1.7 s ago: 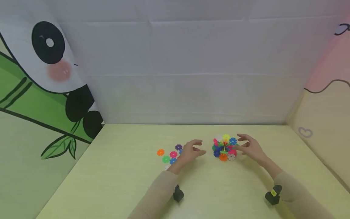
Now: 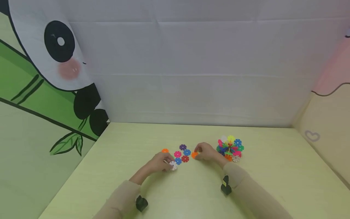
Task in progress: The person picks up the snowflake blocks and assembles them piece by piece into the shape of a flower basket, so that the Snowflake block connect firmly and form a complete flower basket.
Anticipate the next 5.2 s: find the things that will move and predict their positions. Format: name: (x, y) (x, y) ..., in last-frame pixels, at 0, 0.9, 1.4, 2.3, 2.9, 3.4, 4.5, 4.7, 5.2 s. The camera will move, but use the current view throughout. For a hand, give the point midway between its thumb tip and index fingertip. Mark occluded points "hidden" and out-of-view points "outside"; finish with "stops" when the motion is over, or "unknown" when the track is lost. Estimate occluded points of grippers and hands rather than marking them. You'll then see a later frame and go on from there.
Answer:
white snowflake block: (173, 165) (188, 160) (189, 162) (175, 165) (177, 164) (184, 162) (186, 165) (179, 164) (165, 162)
orange snowflake block: (195, 155) (194, 155) (193, 158) (178, 159) (179, 159) (186, 156) (189, 159) (181, 159) (167, 155)
blue snowflake block: (187, 153) (187, 153) (187, 153) (187, 152) (190, 152) (196, 150) (193, 154) (185, 153) (171, 150)
left hand: (169, 164) (185, 157) (186, 158) (170, 162) (172, 161) (178, 159) (181, 161) (174, 160) (160, 158)
right hand: (190, 154) (190, 154) (190, 157) (183, 150) (185, 152) (190, 149) (187, 153) (183, 150) (180, 156)

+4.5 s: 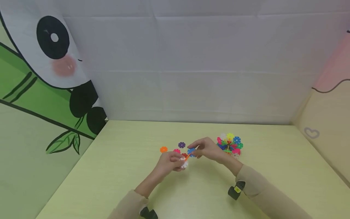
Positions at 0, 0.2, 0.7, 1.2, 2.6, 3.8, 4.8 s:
white snowflake block: (184, 163) (177, 162) (163, 160) (168, 160) (179, 160) (178, 168) (157, 164)
orange snowflake block: (187, 158) (180, 157) (165, 153) (171, 155) (182, 155) (181, 162) (160, 158)
blue snowflake block: (191, 152) (183, 151) (169, 148) (174, 149) (187, 149) (185, 155) (162, 151)
red snowflake block: (184, 155) (184, 155) (184, 155) (186, 158) (193, 148) (191, 153) (168, 148)
left hand: (179, 159) (172, 158) (158, 156) (163, 157) (174, 156) (180, 151) (158, 149)
right hand: (185, 151) (182, 148) (179, 154) (180, 157) (187, 148) (187, 154) (178, 142)

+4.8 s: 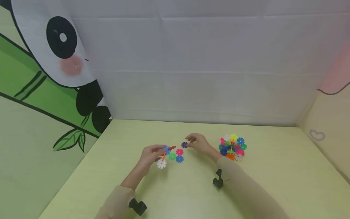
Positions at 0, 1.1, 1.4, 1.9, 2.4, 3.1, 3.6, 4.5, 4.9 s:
white snowflake block: (161, 164) (169, 167) (175, 169) (179, 171) (177, 169) (159, 164) (162, 166) (180, 171) (179, 171)
orange snowflake block: (164, 157) (172, 160) (178, 163) (181, 165) (180, 163) (161, 157) (164, 160) (181, 165) (180, 165)
blue snowflake block: (166, 150) (174, 154) (181, 156) (185, 158) (182, 156) (163, 150) (166, 153) (182, 157) (182, 157)
red snowflake block: (172, 148) (181, 151) (188, 154) (191, 155) (188, 153) (169, 147) (172, 150) (187, 153) (187, 153)
purple snowflake block: (185, 145) (191, 147) (194, 151) (196, 152) (193, 150) (174, 144) (178, 146) (191, 149) (192, 150)
blue snowflake block: (179, 159) (179, 159) hidden hidden hidden (180, 159) (185, 159) (200, 149) (200, 150)
left hand: (162, 148) (170, 151) (177, 153) (179, 155) (177, 153) (159, 148) (161, 150) (177, 154) (176, 154)
right hand: (182, 142) (185, 147) (188, 150) (190, 151) (187, 148) (174, 158) (180, 157) (194, 149) (193, 150)

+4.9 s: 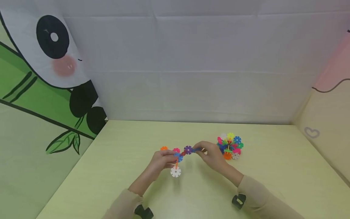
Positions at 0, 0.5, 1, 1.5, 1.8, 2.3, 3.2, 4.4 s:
white snowflake block: (176, 172) (182, 179) (181, 181) (183, 183) (170, 177) (152, 174) (166, 179) (170, 182)
orange snowflake block: (177, 165) (182, 171) (181, 173) (182, 175) (170, 170) (152, 167) (165, 172) (171, 176)
blue snowflake block: (178, 158) (181, 163) (180, 164) (181, 166) (169, 162) (151, 159) (165, 164) (171, 167)
red snowflake block: (183, 153) (184, 157) (184, 158) (185, 160) (174, 155) (155, 153) (169, 158) hidden
purple snowflake block: (188, 150) (189, 152) (189, 153) (190, 155) (178, 151) (159, 148) (174, 153) (182, 157)
blue snowflake block: (196, 150) (197, 150) (196, 152) (196, 154) (186, 150) (166, 146) (181, 152) (188, 157)
pink snowflake block: (176, 151) hidden hidden hidden hidden (176, 151) (193, 153) (194, 158)
left hand: (173, 154) (180, 149) (183, 150) (183, 151) (173, 148) (153, 146) (168, 150) (176, 154)
right hand: (189, 150) (191, 150) (190, 153) (190, 154) (183, 151) (170, 149) (187, 151) (188, 155)

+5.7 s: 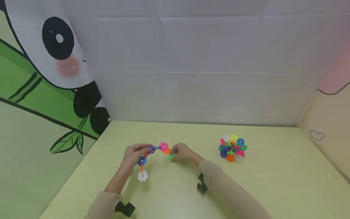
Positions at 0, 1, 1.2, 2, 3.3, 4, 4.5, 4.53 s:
white snowflake block: (143, 176) (175, 181) (180, 181) (182, 186) (188, 197) (167, 191) (149, 186) (150, 186)
orange snowflake block: (142, 169) (172, 173) (178, 174) (179, 179) (184, 190) (163, 185) (145, 181) (146, 181)
blue snowflake block: (142, 161) (170, 165) (174, 167) (176, 171) (179, 181) (159, 177) (141, 174) (141, 175)
red snowflake block: hidden (174, 158) (177, 159) (179, 163) (180, 174) (160, 169) (142, 167) (142, 167)
purple snowflake block: (151, 149) (179, 153) (180, 153) (182, 156) (183, 166) (162, 162) (143, 159) (144, 159)
blue snowflake block: (157, 148) (184, 150) (186, 151) (186, 153) (188, 160) (167, 157) (148, 153) (148, 153)
pink snowflake block: (164, 147) (190, 149) (192, 148) (192, 149) (193, 157) (173, 153) (153, 149) (154, 149)
green snowflake block: (172, 157) (198, 151) (201, 150) (202, 152) (200, 158) (180, 154) (160, 149) (161, 149)
left hand: (145, 147) (172, 150) (174, 152) (179, 152) (186, 154) (166, 151) (146, 147) (146, 147)
right hand: (166, 157) (191, 151) (193, 150) (194, 153) (193, 158) (179, 154) (163, 147) (163, 147)

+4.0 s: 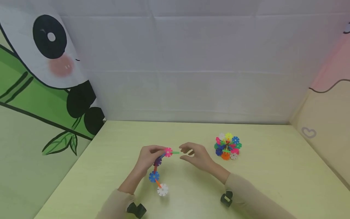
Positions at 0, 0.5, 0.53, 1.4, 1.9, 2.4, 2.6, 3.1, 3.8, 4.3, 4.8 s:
white snowflake block: (163, 190) (145, 185) (145, 185) (158, 189) (171, 191) (173, 192) (176, 192) (184, 180) (175, 172) (177, 162) (175, 160)
orange snowflake block: (159, 184) (141, 180) (141, 180) (154, 183) (167, 184) (168, 185) (171, 185) (180, 175) (174, 166) (175, 160) (175, 155)
blue snowflake block: (154, 176) (136, 174) (136, 174) (151, 176) (163, 176) (165, 177) (167, 177) (176, 168) (173, 156) (178, 149) (176, 148)
red snowflake block: (155, 168) (137, 166) (137, 166) (153, 168) (166, 169) (167, 169) (169, 169) (177, 160) (181, 152) (183, 146) (181, 145)
purple snowflake block: (157, 161) (139, 159) (139, 159) (155, 161) (168, 161) (170, 162) (172, 162) (179, 154) (183, 148) (189, 142) (187, 142)
blue snowflake block: (162, 156) (143, 152) (144, 153) (160, 155) (167, 156) (175, 157) (177, 156) (183, 153) (190, 149) (196, 144) (194, 144)
pink snowflake block: (168, 152) (149, 148) (149, 148) (166, 151) (179, 153) (181, 154) (182, 153) (188, 145) (198, 149) (202, 146) (200, 145)
green snowflake block: (176, 153) (156, 148) (156, 148) (173, 152) (187, 155) (188, 155) (189, 154) (195, 146) (202, 153) stops
orange snowflake block: (162, 150) (162, 150) (162, 150) (182, 157) (195, 156) (196, 155) (196, 154) (202, 147) (206, 157) stops
left hand: (161, 150) (142, 146) (142, 146) (158, 150) (172, 151) (173, 152) (175, 151) (179, 147) (179, 151) (177, 147) (175, 148)
right hand: (175, 153) (159, 146) (158, 147) (176, 156) (189, 154) (190, 153) (191, 153) (197, 146) (192, 149) (198, 145) (231, 137)

